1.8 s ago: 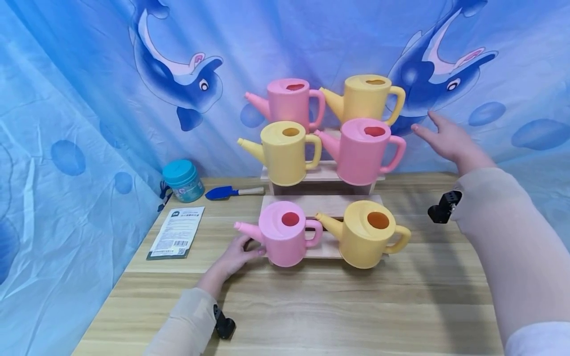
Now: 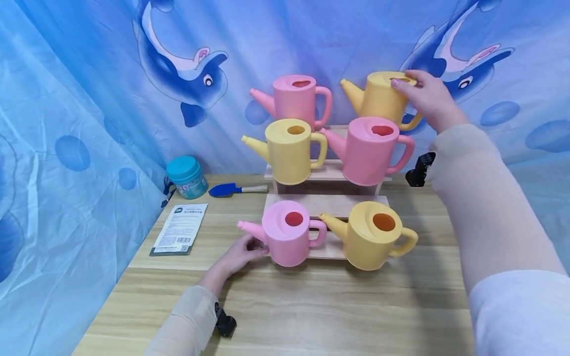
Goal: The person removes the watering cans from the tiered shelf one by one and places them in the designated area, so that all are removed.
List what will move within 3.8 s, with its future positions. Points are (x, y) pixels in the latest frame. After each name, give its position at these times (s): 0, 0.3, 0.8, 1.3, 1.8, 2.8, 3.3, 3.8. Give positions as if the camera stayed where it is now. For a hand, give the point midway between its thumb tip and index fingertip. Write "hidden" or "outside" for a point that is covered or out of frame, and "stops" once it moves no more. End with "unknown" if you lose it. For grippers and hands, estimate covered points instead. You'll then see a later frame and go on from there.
yellow watering can: (386, 97) (410, 103) (438, 130) (422, 173) (412, 181) (406, 183) stops
right hand: (401, 73) (429, 76) (460, 107) (440, 156) (426, 167) (428, 161) (425, 102) (358, 60)

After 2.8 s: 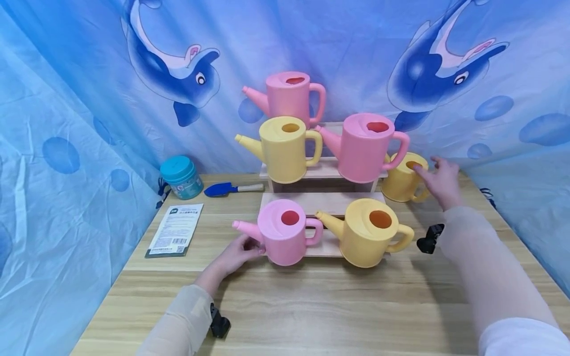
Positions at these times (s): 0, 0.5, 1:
right hand: (425, 158) (421, 98) (352, 56)

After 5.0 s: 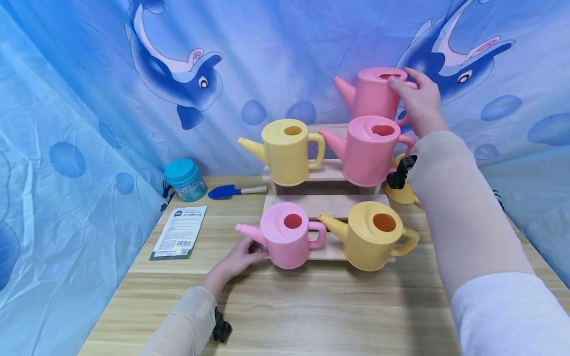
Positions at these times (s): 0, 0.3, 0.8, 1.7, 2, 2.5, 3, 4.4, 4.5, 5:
pink watering can: (377, 95) (399, 97) (463, 126) (478, 177) (466, 186) (463, 183) (460, 180) (468, 174) stops
pink watering can: (371, 150) (371, 150) (371, 150) (371, 150) (371, 150) (371, 150) (371, 150) (370, 149) (370, 149) (384, 150)
right hand: (399, 69) (425, 69) (496, 101) (502, 163) (488, 172) (486, 174) (484, 172) (389, 123) (388, 124) (404, 126)

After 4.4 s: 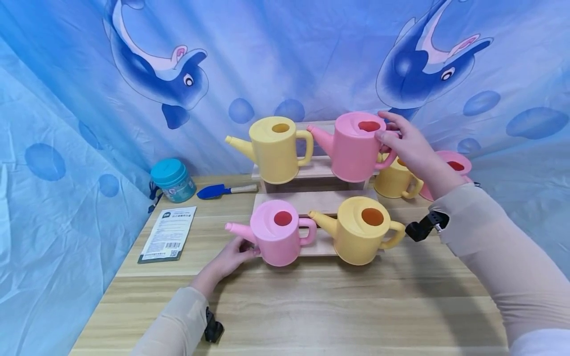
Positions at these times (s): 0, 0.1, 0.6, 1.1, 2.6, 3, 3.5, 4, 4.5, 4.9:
pink watering can: (357, 146) (357, 147) (370, 147) (397, 148) (414, 196) (408, 201) (408, 201) stops
right hand: (376, 120) (375, 121) (390, 123) (422, 125) (438, 184) (430, 191) (427, 193) (435, 186) (413, 136) (353, 112)

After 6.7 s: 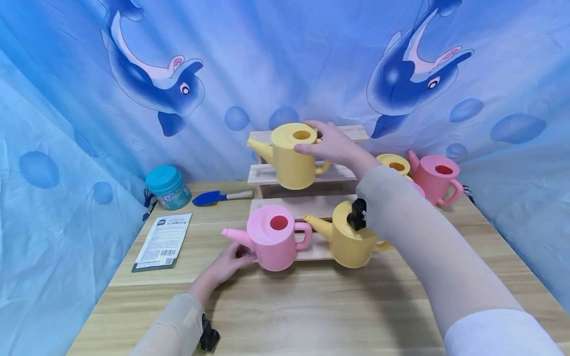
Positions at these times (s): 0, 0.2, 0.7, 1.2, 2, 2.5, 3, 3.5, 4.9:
yellow watering can: (295, 156) (307, 154) (340, 152) (376, 152) (449, 166) (466, 187) (462, 205) (456, 212) (461, 208)
right hand: (295, 132) (309, 132) (343, 131) (388, 128) (475, 146) (495, 173) (485, 195) (478, 207) (365, 194)

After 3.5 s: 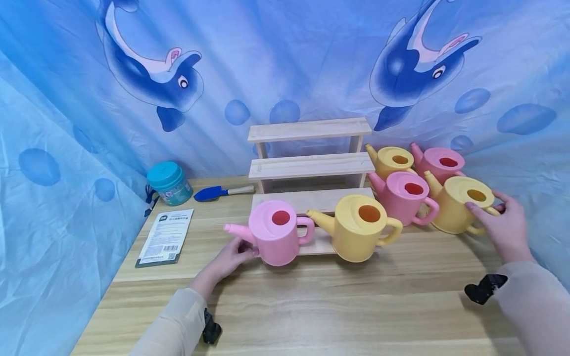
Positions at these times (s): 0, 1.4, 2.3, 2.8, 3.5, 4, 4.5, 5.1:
yellow watering can: (358, 228) (358, 228) (358, 229) (385, 228) (424, 232) (426, 234) (421, 234) (432, 238)
right hand: (483, 199) (368, 188) (358, 214) (387, 213) (430, 221) (434, 222) (426, 220) (350, 190)

